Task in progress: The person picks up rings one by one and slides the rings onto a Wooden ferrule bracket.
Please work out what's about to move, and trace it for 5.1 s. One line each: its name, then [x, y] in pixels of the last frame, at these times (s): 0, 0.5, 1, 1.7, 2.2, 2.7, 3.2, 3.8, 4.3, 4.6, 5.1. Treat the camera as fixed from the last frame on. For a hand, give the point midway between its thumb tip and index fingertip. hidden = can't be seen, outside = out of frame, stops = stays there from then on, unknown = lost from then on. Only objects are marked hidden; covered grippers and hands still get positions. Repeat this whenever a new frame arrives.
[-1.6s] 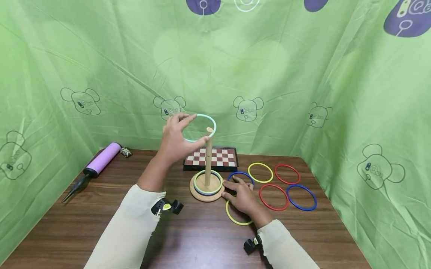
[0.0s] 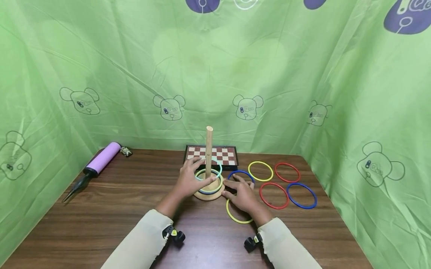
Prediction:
left hand: [208, 170] [211, 177] [212, 180] [211, 180] [211, 179] [198, 183] [193, 188] unknown
right hand: [221, 188] [221, 188] [221, 188] [221, 188] [221, 188] [223, 187] [231, 192] [241, 203] [242, 207] [242, 210] [242, 212]

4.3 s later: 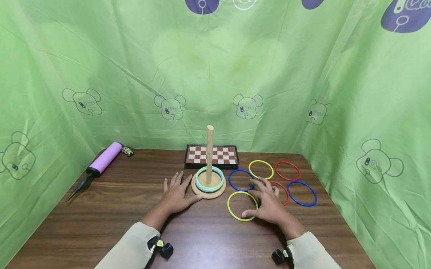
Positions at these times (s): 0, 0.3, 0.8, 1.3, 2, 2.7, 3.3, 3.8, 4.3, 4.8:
yellow plastic ring: [242, 206] [242, 206] [243, 206] [242, 206] [243, 190] [239, 172] [244, 149] [237, 137] [228, 127] [215, 139]
right hand: [243, 205] [243, 208] [243, 210] [244, 209] [244, 193] [240, 175] [246, 150] [240, 139] [230, 131] [218, 142]

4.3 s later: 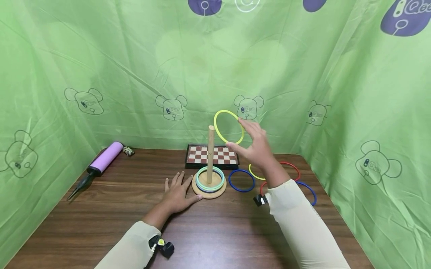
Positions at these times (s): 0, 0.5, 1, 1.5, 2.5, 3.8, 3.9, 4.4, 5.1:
yellow plastic ring: [229, 128] [216, 139] [215, 155] [212, 170] [211, 175] stops
right hand: [231, 131] [220, 142] [217, 158] [214, 172] [212, 176] [211, 178] [211, 179] [218, 174] [246, 166]

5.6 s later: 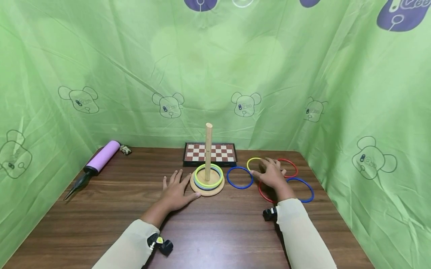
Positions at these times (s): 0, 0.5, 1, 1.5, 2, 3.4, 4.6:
yellow plastic ring: [259, 167] [259, 167] [259, 168] [259, 166] [258, 161] [241, 142] [221, 129]
right hand: [255, 166] [259, 169] [259, 169] [259, 167] [258, 163] [239, 146] [221, 132]

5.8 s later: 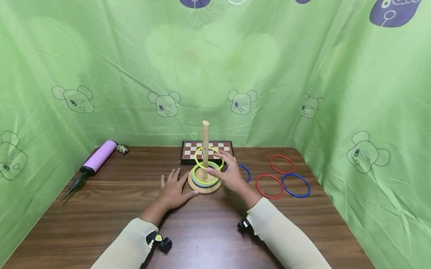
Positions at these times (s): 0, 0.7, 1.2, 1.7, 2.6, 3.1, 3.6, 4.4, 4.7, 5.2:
yellow plastic ring: [209, 159] [209, 165] [207, 169] stops
right hand: [209, 162] [209, 167] [208, 172] [207, 174] [207, 176] [207, 175] [208, 175] [219, 173] [224, 173] [232, 173]

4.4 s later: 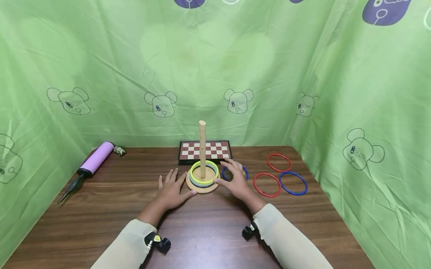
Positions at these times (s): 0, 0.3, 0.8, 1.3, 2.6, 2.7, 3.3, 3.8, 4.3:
blue plastic ring: [235, 174] [235, 174] [235, 174] [235, 174] [235, 174] [235, 174] [236, 169] [238, 162] [237, 157]
right hand: [216, 172] [222, 173] [230, 173] [233, 173] [233, 178] [233, 177] [235, 171] [236, 167] [236, 163]

